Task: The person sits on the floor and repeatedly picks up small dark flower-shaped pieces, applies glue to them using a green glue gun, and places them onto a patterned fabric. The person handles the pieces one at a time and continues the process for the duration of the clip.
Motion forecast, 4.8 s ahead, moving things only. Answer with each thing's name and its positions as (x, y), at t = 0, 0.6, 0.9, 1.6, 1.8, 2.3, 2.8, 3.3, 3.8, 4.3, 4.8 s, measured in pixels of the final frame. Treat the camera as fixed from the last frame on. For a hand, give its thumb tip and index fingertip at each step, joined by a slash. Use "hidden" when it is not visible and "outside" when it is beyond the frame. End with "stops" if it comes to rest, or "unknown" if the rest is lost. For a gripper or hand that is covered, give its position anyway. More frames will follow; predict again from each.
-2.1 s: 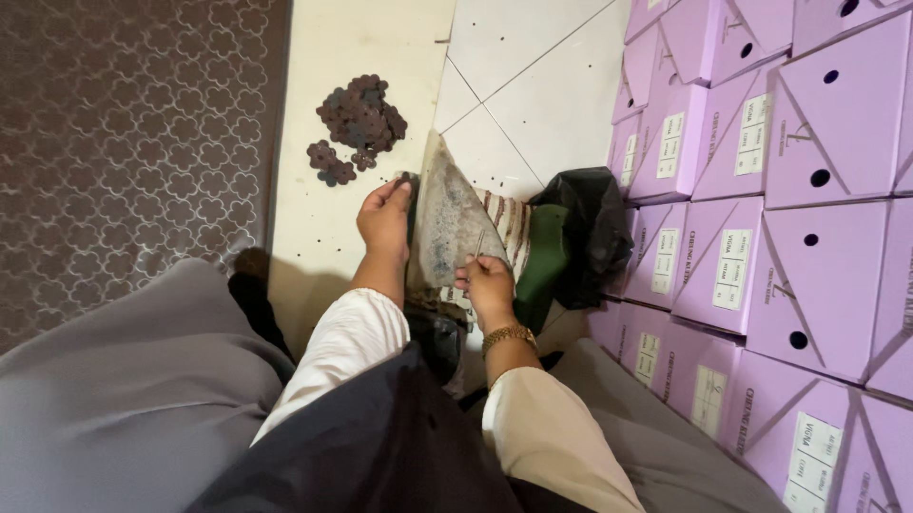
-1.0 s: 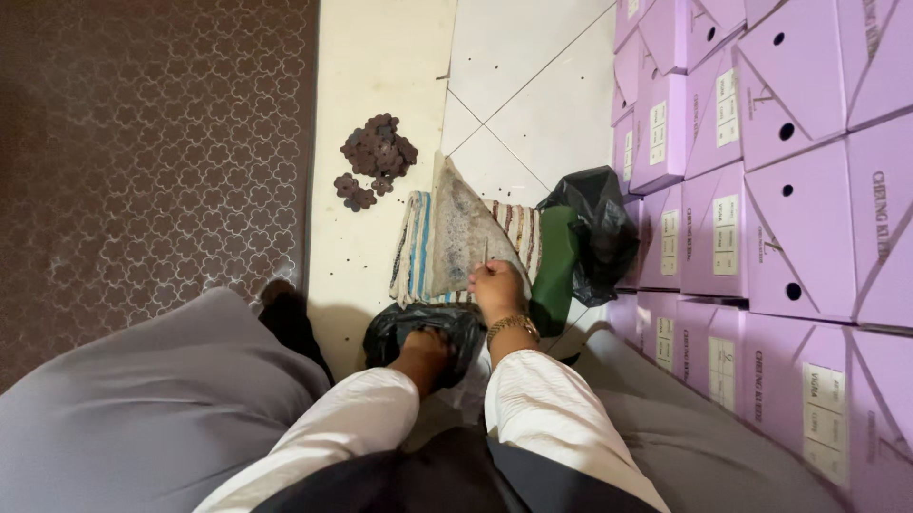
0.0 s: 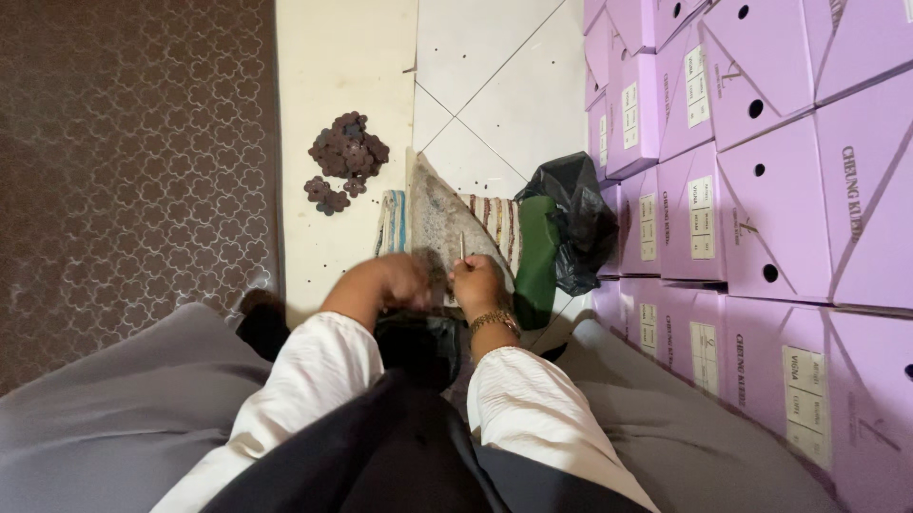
thin metal hole punch: (462, 249) (467, 251) (472, 245) (458, 225) (453, 228) stops
left hand: (415, 298)/(418, 289) (431, 231)/(422, 218) (428, 240)/(415, 221) (425, 232)/(420, 231) (424, 232)/(420, 232) (425, 234)/(413, 230) (420, 239)/(403, 227) (428, 239)/(426, 229) (425, 244)/(407, 218) (422, 241)/(425, 229) (426, 242)/(431, 231)
right hand: (453, 254)/(459, 256) (462, 258)/(468, 257) (465, 244)/(471, 235) (466, 225)/(463, 220) (456, 226)/(453, 224) (452, 232)/(450, 230) (448, 232)/(446, 230) (441, 231)/(443, 226) (448, 230)/(447, 223) (449, 228)/(449, 224) (441, 228)/(445, 223)

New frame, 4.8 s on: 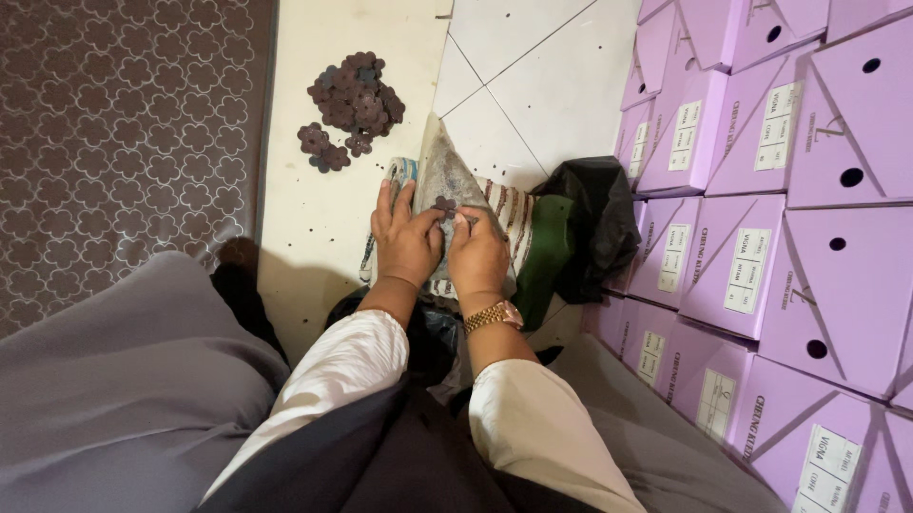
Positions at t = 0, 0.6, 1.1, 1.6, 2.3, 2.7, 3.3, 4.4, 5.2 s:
green plastic shoe last: (546, 256) (546, 256) (546, 256) (546, 256) (546, 256) (548, 252) (552, 246) (480, 281) (507, 202)
left hand: (434, 227)/(441, 215) (428, 229)/(440, 218) (428, 228)/(437, 218) (414, 220)/(409, 186) (447, 214)/(450, 196) (452, 211)/(455, 203) (450, 215)/(455, 204) (444, 202)/(455, 197) (450, 214)/(458, 197)
right hand: (458, 217)/(462, 212) (462, 214)/(463, 212) (457, 216)/(462, 212) (456, 214)/(459, 209) (447, 215)/(456, 202) (538, 243)/(567, 244) (523, 259)/(553, 265) (461, 312)/(480, 299) (466, 243)/(506, 211)

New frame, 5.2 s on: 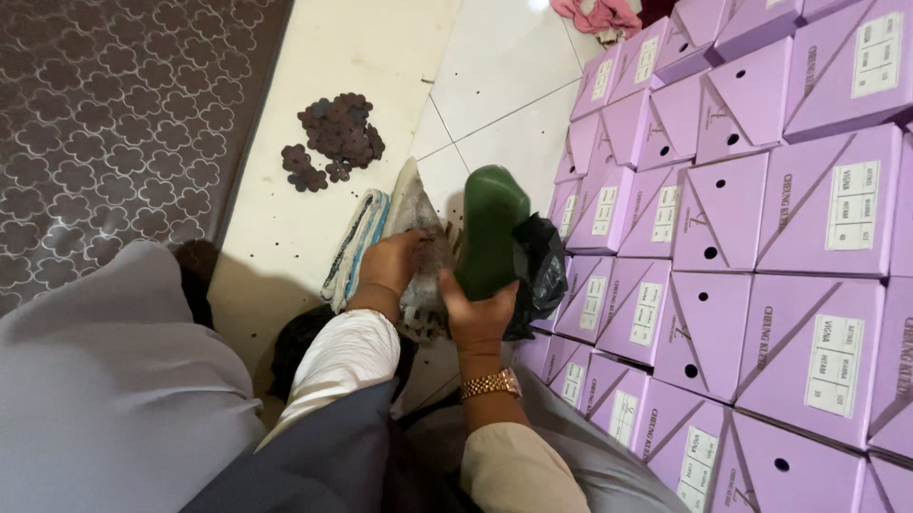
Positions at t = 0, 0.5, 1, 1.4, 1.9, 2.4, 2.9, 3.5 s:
green plastic shoe last: (488, 245) (488, 243) (451, 262) (466, 253) (449, 259) stops
right hand: (443, 274)/(478, 253) (438, 269)/(482, 241) (423, 290)/(455, 261) (431, 280)/(478, 253) (422, 290)/(454, 257) (421, 290)/(461, 266) (427, 290)/(471, 259) (424, 289)/(462, 254)

